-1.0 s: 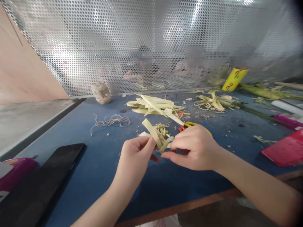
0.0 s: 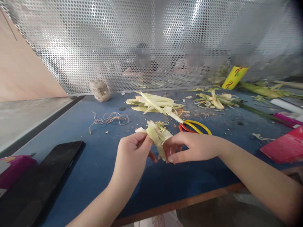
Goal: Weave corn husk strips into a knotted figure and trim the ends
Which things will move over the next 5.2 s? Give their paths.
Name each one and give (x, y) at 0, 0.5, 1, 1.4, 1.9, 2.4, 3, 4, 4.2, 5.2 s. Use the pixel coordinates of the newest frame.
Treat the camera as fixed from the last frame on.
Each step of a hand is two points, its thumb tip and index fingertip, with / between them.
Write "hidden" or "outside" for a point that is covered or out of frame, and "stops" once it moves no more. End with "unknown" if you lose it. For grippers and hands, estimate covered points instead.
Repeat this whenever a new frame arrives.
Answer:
woven corn husk strips: (158, 137) (159, 136) (158, 135) (159, 135) (163, 136) (164, 138) (162, 138) (165, 139) (165, 138) (157, 134)
left hand: (155, 135)/(161, 141) (158, 139)/(161, 146) (164, 136)/(160, 134) (167, 135)/(166, 134) (171, 143)/(171, 144) (163, 134)/(168, 144) (155, 133)/(153, 152) (173, 149)/(164, 147) (175, 147)/(165, 138) (164, 135)/(162, 135)
right hand: (169, 164)/(165, 164) (174, 159)/(176, 166) (174, 160)/(175, 170) (175, 144)/(177, 151) (160, 128)/(163, 132) (160, 126)/(155, 133) (156, 141)/(154, 134) (160, 135)/(157, 131) (160, 133)/(155, 131) (172, 136)/(166, 124)

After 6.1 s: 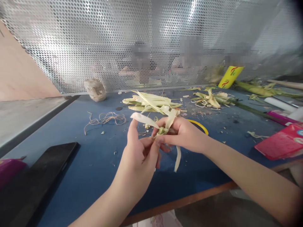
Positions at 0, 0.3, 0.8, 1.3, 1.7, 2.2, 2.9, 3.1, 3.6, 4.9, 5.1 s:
woven corn husk strips: (161, 132) (163, 132) (159, 135) (160, 136) (157, 135) (161, 135) (152, 137) (152, 140) (156, 142) (156, 138) (158, 138)
left hand: (161, 139)/(140, 118) (169, 145)/(143, 120) (153, 130)/(155, 123) (162, 138)/(160, 133) (161, 135)/(153, 121) (167, 139)/(157, 122) (162, 137)/(149, 120) (161, 139)/(149, 121) (164, 143)/(159, 144) (162, 139)/(149, 123) (157, 134)/(155, 126)
right hand: (156, 140)/(153, 135) (159, 131)/(158, 131) (155, 140)/(155, 147) (156, 128)/(158, 141) (154, 135)/(149, 146) (159, 126)/(148, 129) (161, 139)/(157, 134) (162, 146)/(156, 137) (169, 147)/(162, 142) (161, 143)/(153, 138) (156, 142)/(150, 139)

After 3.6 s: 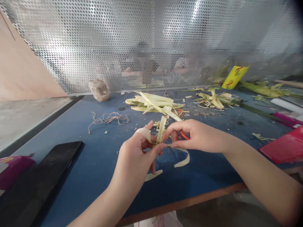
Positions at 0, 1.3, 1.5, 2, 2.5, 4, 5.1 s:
woven corn husk strips: (159, 143) (159, 138) (161, 139) (161, 138) (164, 135) (160, 139) (159, 136)
left hand: (167, 143)/(162, 144) (165, 139)/(152, 123) (160, 134)/(158, 127) (154, 132)/(143, 112) (171, 146)/(140, 112) (170, 141)/(158, 124) (163, 136)/(157, 134)
right hand: (172, 147)/(165, 142) (164, 143)/(156, 138) (159, 142)/(153, 139) (156, 138)/(151, 138) (160, 139)/(155, 131) (161, 131)/(157, 129) (169, 146)/(162, 149)

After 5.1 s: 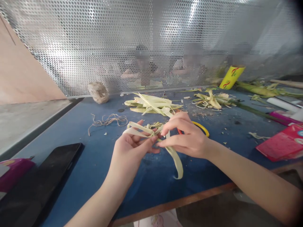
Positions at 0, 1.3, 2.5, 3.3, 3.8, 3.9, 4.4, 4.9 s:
woven corn husk strips: (157, 136) (162, 141) (156, 137) (160, 136) (160, 135) (159, 134) (161, 131) (162, 134)
left hand: (160, 137)/(155, 134) (167, 140)/(148, 118) (156, 131)/(157, 138) (158, 135)/(158, 139) (158, 132)/(158, 134) (157, 131)/(157, 133) (158, 132)/(155, 125) (164, 140)/(163, 136)
right hand: (166, 145)/(160, 148) (162, 129)/(165, 130) (166, 134)/(169, 143) (161, 141)/(163, 134) (158, 138)/(155, 138) (158, 137)/(158, 138) (161, 126)/(163, 134) (161, 129)/(161, 131)

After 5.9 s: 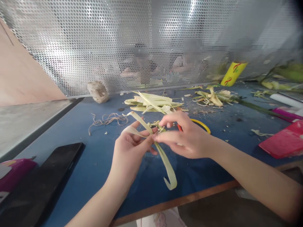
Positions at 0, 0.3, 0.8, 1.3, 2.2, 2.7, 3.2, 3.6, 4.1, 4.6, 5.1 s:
woven corn husk strips: (154, 136) (154, 137) (156, 134) (160, 136) (163, 140) (161, 139) (161, 141) (160, 151) (164, 148) (163, 147) (163, 145)
left hand: (159, 134)/(145, 119) (161, 136)/(147, 120) (161, 136)/(152, 123) (163, 137)/(156, 126) (162, 143)/(162, 139) unknown
right hand: (165, 142)/(159, 136) (166, 150)/(165, 155) (162, 130)/(167, 130) (160, 130)/(163, 138) (167, 140)/(176, 151) (168, 117)/(163, 136) (170, 142)/(175, 141) (168, 141)/(164, 151) (158, 137)/(155, 135) (159, 133)/(160, 134) (169, 141)/(168, 147)

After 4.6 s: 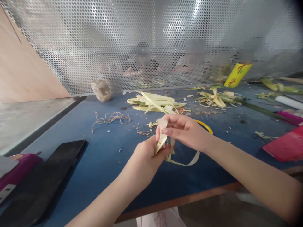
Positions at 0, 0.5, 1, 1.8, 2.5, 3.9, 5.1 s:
woven corn husk strips: (166, 146) (166, 145) (163, 143) (159, 136) (154, 127) (159, 127) (163, 129)
left hand: (171, 148)/(172, 153) (171, 143)/(171, 137) (169, 144)/(168, 134) (161, 135)/(161, 131) (153, 125)/(155, 117) (160, 131)/(157, 123) (141, 124)/(150, 117)
right hand: (163, 132)/(163, 133) (173, 140)/(171, 146) (160, 148)/(163, 147) (165, 138)/(158, 140) (153, 141)/(162, 142) (166, 136)/(165, 134) (163, 134)/(159, 132)

